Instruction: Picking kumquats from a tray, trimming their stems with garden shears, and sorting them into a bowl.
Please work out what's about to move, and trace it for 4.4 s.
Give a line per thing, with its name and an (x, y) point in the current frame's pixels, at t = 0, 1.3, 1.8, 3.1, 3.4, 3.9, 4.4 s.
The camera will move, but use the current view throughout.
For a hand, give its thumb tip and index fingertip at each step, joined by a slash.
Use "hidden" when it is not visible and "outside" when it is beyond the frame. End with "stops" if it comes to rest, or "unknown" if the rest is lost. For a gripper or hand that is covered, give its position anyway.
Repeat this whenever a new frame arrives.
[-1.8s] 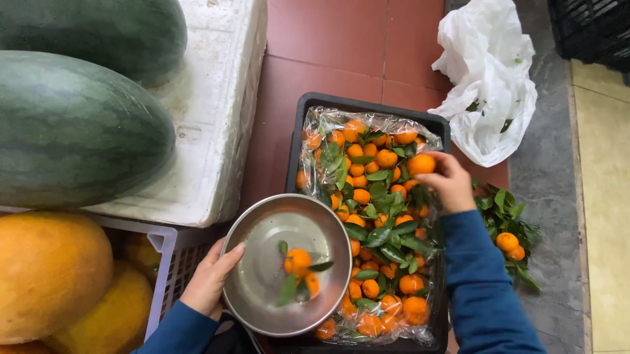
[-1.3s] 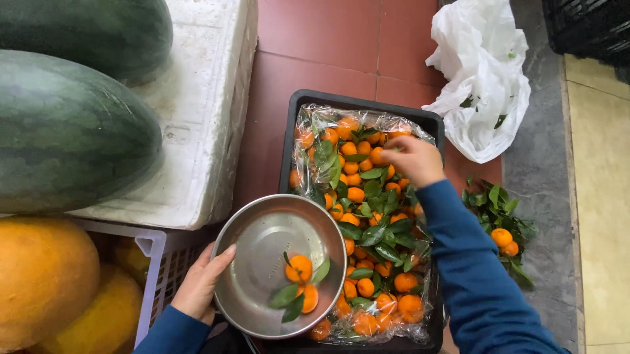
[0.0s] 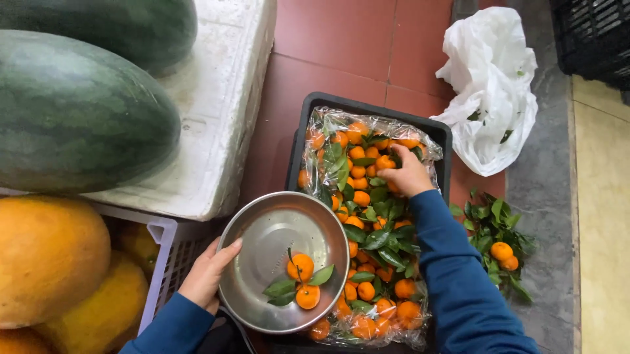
round steel bowl: (283, 263) (292, 247) stops
metal garden shears: hidden hidden hidden (485, 280) (514, 254) (377, 277) (378, 295)
kumquat on a long leafy sprig: (386, 163) (297, 213) (288, 216) (223, 222) (257, 196) (240, 192) (238, 191)
left hand: (235, 245)/(240, 234) (304, 235)/(288, 189) (287, 205)/(292, 192) (220, 219)/(224, 204) (251, 181)/(256, 167) (244, 167)/(246, 152) (232, 167)/(240, 159)
right hand: (386, 173)/(393, 152) (325, 212)/(318, 195) (337, 210)/(337, 171) (518, 293)/(520, 287) (567, 293)/(557, 283) (404, 301)/(405, 270) (373, 314)/(405, 266)

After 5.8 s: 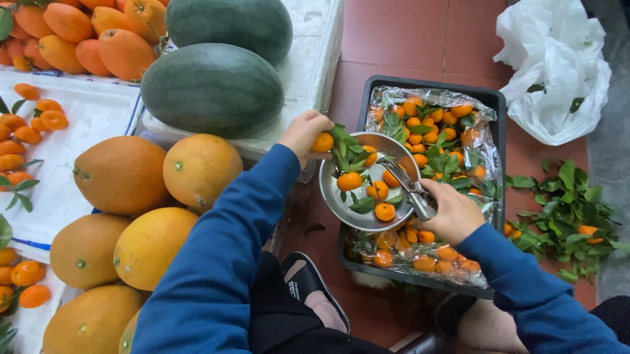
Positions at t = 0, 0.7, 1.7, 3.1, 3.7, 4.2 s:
metal garden shears: (411, 192) (392, 186) (394, 186) (441, 190) (601, 258) outside
kumquat on a long leafy sprig: (322, 143) (361, 144) (376, 134) (387, 148) (575, 195) (586, 248)
left hand: (335, 122)/(329, 123) (364, 124)/(361, 127) (378, 125)/(376, 121) (395, 151)/(392, 109) (542, 205)/(608, 145) (574, 257)/(581, 206)
right hand: (412, 225)/(419, 182) (418, 203)/(398, 172) (417, 202)/(396, 168) (430, 219)/(424, 187) (574, 288)/(575, 251) outside

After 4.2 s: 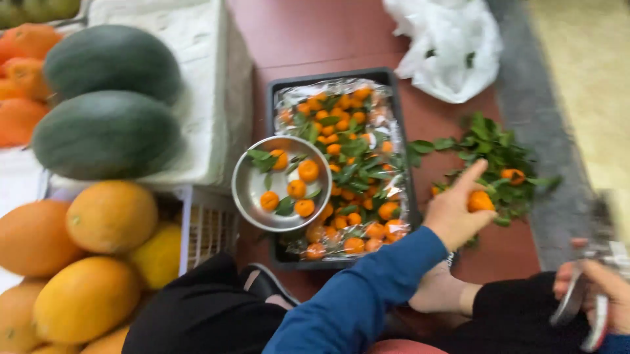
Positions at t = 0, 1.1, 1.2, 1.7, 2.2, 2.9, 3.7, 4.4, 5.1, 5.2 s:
metal garden shears: (600, 270) (301, 169) (299, 170) (373, 170) (527, 270) (498, 219) (485, 229) (487, 247) (456, 243) (456, 243)
kumquat on a long leafy sprig: (480, 203) hidden hidden (262, 207) stops
kumquat with leaves: (279, 159) (279, 159) (279, 159) (320, 157) (458, 219) (270, 181) (269, 167) stops
kumquat: hidden hidden hidden hidden hidden hidden hidden (391, 202) (410, 189) (417, 188)
left hand: (481, 212)/(477, 161) (273, 182)/(276, 180) (274, 181)/(277, 179) (326, 168)/(304, 142) (466, 234)/(455, 210) (271, 189)/(256, 168) (391, 224)/(393, 213) (386, 215)/(384, 193) (390, 201)/(383, 152) (387, 200)/(383, 153)
right hand: (583, 259)/(579, 240) (317, 193)/(316, 156) (312, 193)/(316, 156) (371, 203)/(377, 160) (544, 276)/(510, 269) (485, 206)/(481, 206) (461, 224)/(483, 225) (472, 243)/(517, 235) (411, 206)/(418, 180) (414, 204)/(422, 179)

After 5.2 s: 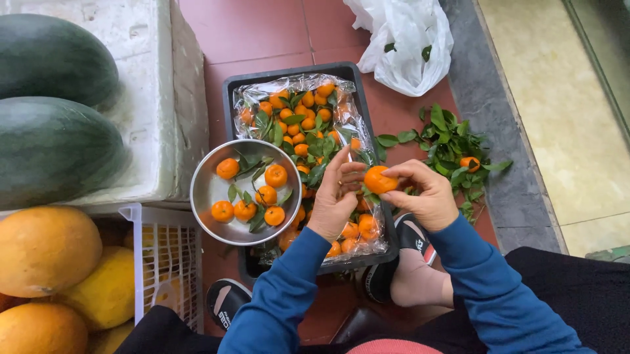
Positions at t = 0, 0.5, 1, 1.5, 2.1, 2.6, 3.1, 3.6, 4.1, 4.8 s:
kumquat: (381, 180) (424, 159) (427, 155) stops
kumquat: (368, 227) (368, 227) (366, 213) (364, 199) (240, 172) (238, 184) (245, 174) (251, 166) stops
left hand: (353, 194)/(346, 147) (325, 179)/(324, 142) (350, 237)/(344, 233) (361, 213)/(354, 190) (246, 194)/(221, 155) (247, 194)/(233, 173) (252, 189)/(233, 168) (249, 188)/(232, 166) (259, 178)/(250, 160) (348, 260)/(352, 245)
right hand: (380, 196)/(386, 171) (422, 172)/(431, 154) (367, 228)/(368, 216) (374, 218)/(378, 178) (360, 213)/(357, 208) (368, 219)/(373, 209) (371, 217)/(370, 208) (346, 228)/(353, 214) (351, 226)/(357, 211) (361, 177)/(343, 174)

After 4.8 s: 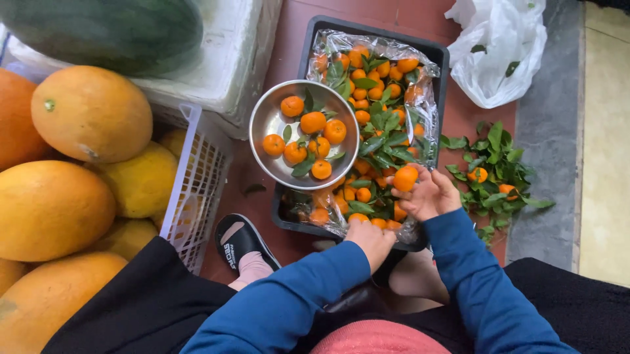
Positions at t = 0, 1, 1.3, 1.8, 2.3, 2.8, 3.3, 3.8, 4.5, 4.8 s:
clear plastic tray liner: (366, 136) (368, 136) (375, 135) (371, 143) (380, 148) stops
kumquat: (406, 178) (361, 160) (349, 155) stops
kumquat: hidden (361, 217) (361, 217) (371, 210) (384, 201) (375, 166) (351, 151) (327, 136) stops
leafy pair of kumquats: hidden hidden hidden hidden hidden hidden (422, 197) (426, 193) (444, 178) (456, 165)
left hand: (375, 246)/(382, 234) (385, 249)/(387, 238) (389, 255)/(389, 250) (364, 218)/(359, 222) (389, 211)/(376, 193) (374, 175)/(377, 144) (325, 152)/(330, 127) (411, 199)/(407, 174) (436, 192)/(433, 127) (450, 196)/(449, 141)
right hand: (431, 172)/(411, 163) (360, 142)/(361, 128) (374, 223)/(381, 209) (374, 221)/(388, 216) (381, 225)/(391, 220) (383, 225)/(392, 218) (431, 202)/(432, 208) (426, 204)/(425, 161) (452, 206)/(457, 170) (493, 181)/(434, 177)

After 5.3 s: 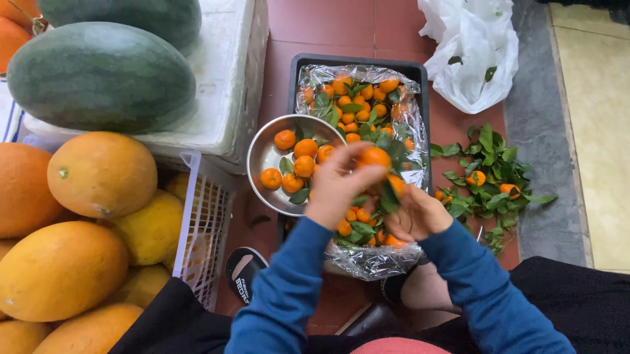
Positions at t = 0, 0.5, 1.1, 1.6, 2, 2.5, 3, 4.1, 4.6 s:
metal garden shears: (479, 236) (479, 236) (479, 236) (479, 236) (479, 236) (479, 236) (479, 236) (479, 236) (452, 259)
clear plastic tray liner: (362, 169) (362, 169) (362, 169) (362, 169) (353, 166) (357, 157) stops
leafy pair of kumquats: (378, 167) (291, 169) (300, 170) (294, 169) (289, 174) (283, 181) stops
small leafy kumquat sprig: hidden hidden hidden hidden hidden hidden (424, 202) (424, 179) (427, 188)
left hand: (384, 169)/(367, 142) (304, 167)/(284, 154) (300, 168)/(286, 157) (302, 176)/(284, 161) (307, 159)/(294, 141) (360, 218)/(356, 224) (361, 216)/(362, 215) (425, 186)/(421, 170) (419, 189)/(416, 181)
right hand: (416, 182)/(387, 189) (371, 189)/(372, 169) (401, 237)/(399, 229) (381, 211)/(385, 203) (404, 202)/(406, 189) (387, 207)/(386, 195) (427, 215)/(433, 188) outside (433, 267)/(466, 269)

